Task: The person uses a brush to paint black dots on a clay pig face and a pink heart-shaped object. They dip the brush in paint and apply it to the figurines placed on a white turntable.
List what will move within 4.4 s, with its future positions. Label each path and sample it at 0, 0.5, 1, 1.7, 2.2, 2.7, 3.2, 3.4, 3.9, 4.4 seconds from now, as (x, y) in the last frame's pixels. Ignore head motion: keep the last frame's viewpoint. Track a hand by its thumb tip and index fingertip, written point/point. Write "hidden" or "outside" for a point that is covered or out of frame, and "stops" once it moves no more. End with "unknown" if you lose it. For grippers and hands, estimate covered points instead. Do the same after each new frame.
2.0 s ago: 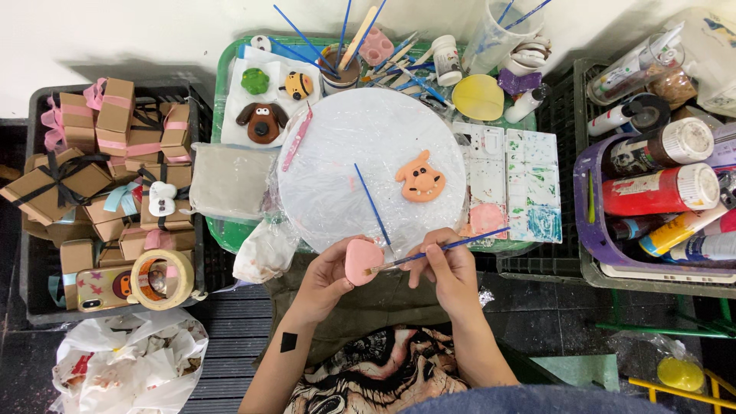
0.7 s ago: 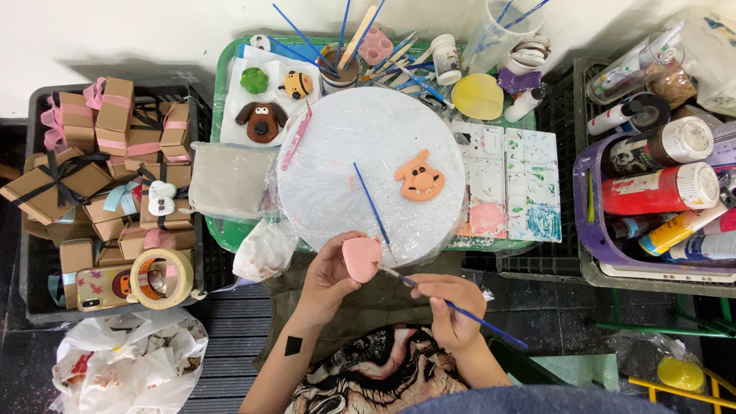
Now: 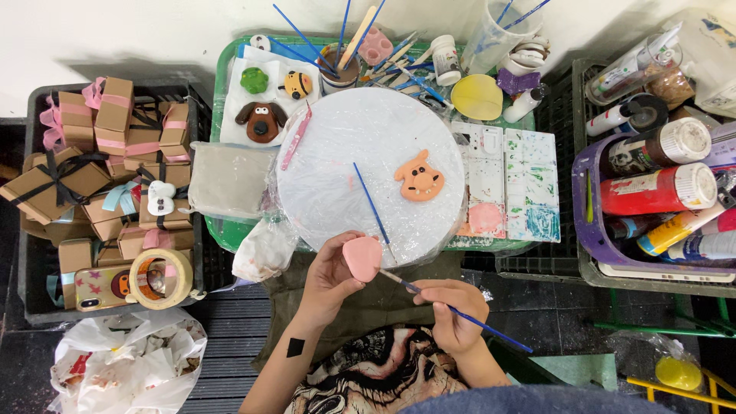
long blue-handled paintbrush: (453, 310) (451, 316) (455, 308) (464, 272) (549, 253) (533, 238) (542, 237) (550, 239) (537, 278) (448, 301)
right hand: (437, 296)/(428, 293) (434, 299)/(427, 294) (441, 295)/(433, 290) (475, 263)/(459, 269) (539, 239)/(531, 236) (527, 228)/(519, 226) (532, 225)/(524, 223) (541, 229)/(532, 226) (504, 257)/(500, 260) (424, 284)/(420, 283)

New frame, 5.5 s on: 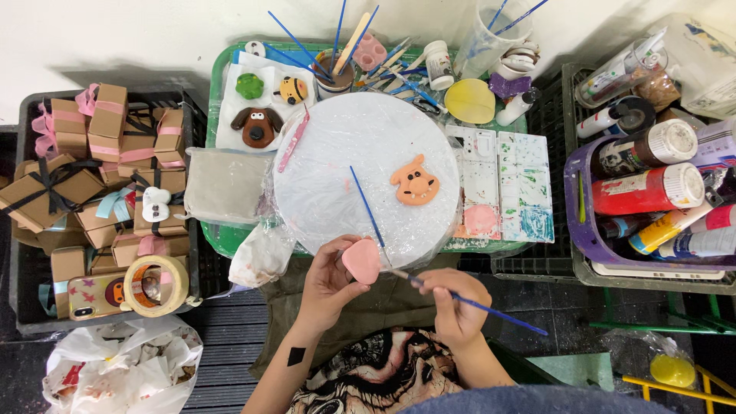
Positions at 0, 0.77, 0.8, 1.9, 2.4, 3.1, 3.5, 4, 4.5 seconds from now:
long blue-handled paintbrush: (460, 299) (460, 294) (457, 289) (455, 313) (446, 306) (449, 317) (448, 306) (450, 334) (444, 309)
right hand: (433, 283)/(426, 284) (426, 276)/(423, 275) (424, 272)/(422, 270) (425, 294)/(423, 291) (414, 288)/(415, 285) (418, 299)/(415, 296) (421, 285)/(420, 284) (420, 310)/(420, 305) (412, 286)/(413, 283)

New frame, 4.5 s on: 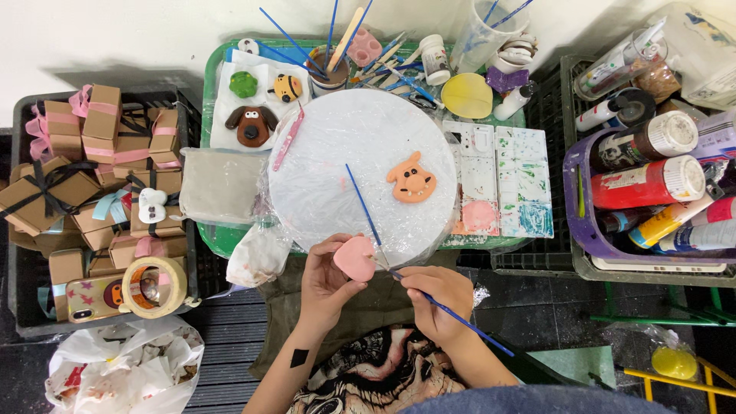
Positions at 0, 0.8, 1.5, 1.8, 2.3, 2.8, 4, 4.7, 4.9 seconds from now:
pink heart-shaped clay piece: (355, 259) (354, 260) (353, 260) (350, 258) (350, 262) (341, 270) (342, 271) (336, 249) (343, 251)
long blue-handled paintbrush: (440, 306) (439, 248) (428, 314) (436, 326) (440, 306) (494, 275) (437, 325) (524, 242) (519, 244)
left hand: (365, 283)/(343, 246) (364, 284)/(341, 248) (362, 286)/(340, 249) (360, 283)/(336, 248) (358, 287)/(339, 250) (342, 296)/(331, 254) (317, 284)/(345, 248) (329, 268)/(330, 231) (336, 270)/(335, 231)
right hand: (408, 284)/(409, 280) (441, 240)/(430, 245) (402, 292)/(400, 282) (414, 306)/(408, 298) (415, 286)/(412, 283) (489, 264)/(474, 267) (415, 310)/(413, 308) (511, 226)/(512, 224) (506, 226)/(505, 225)

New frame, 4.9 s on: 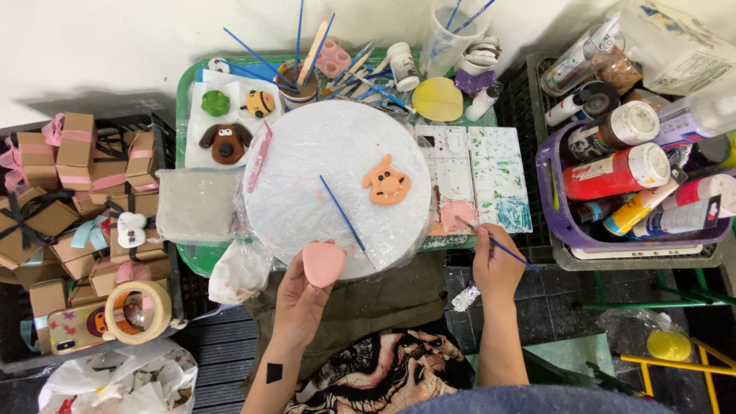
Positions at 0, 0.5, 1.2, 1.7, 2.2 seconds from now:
pink heart-shaped clay piece: (323, 263) (320, 263) (320, 263) (318, 262) (301, 243)
long blue-handled paintbrush: (497, 244) (501, 235) (493, 230) (518, 243) (471, 159)
left hand: (317, 282)/(315, 244) (314, 281)/(313, 246) (313, 280)/(312, 245) (311, 280)/(312, 244) (286, 260)/(297, 226)
right hand: (483, 227)/(482, 226) (482, 221)/(478, 220) (480, 217)/(475, 216) (501, 228)/(494, 227) (450, 153)/(452, 150)

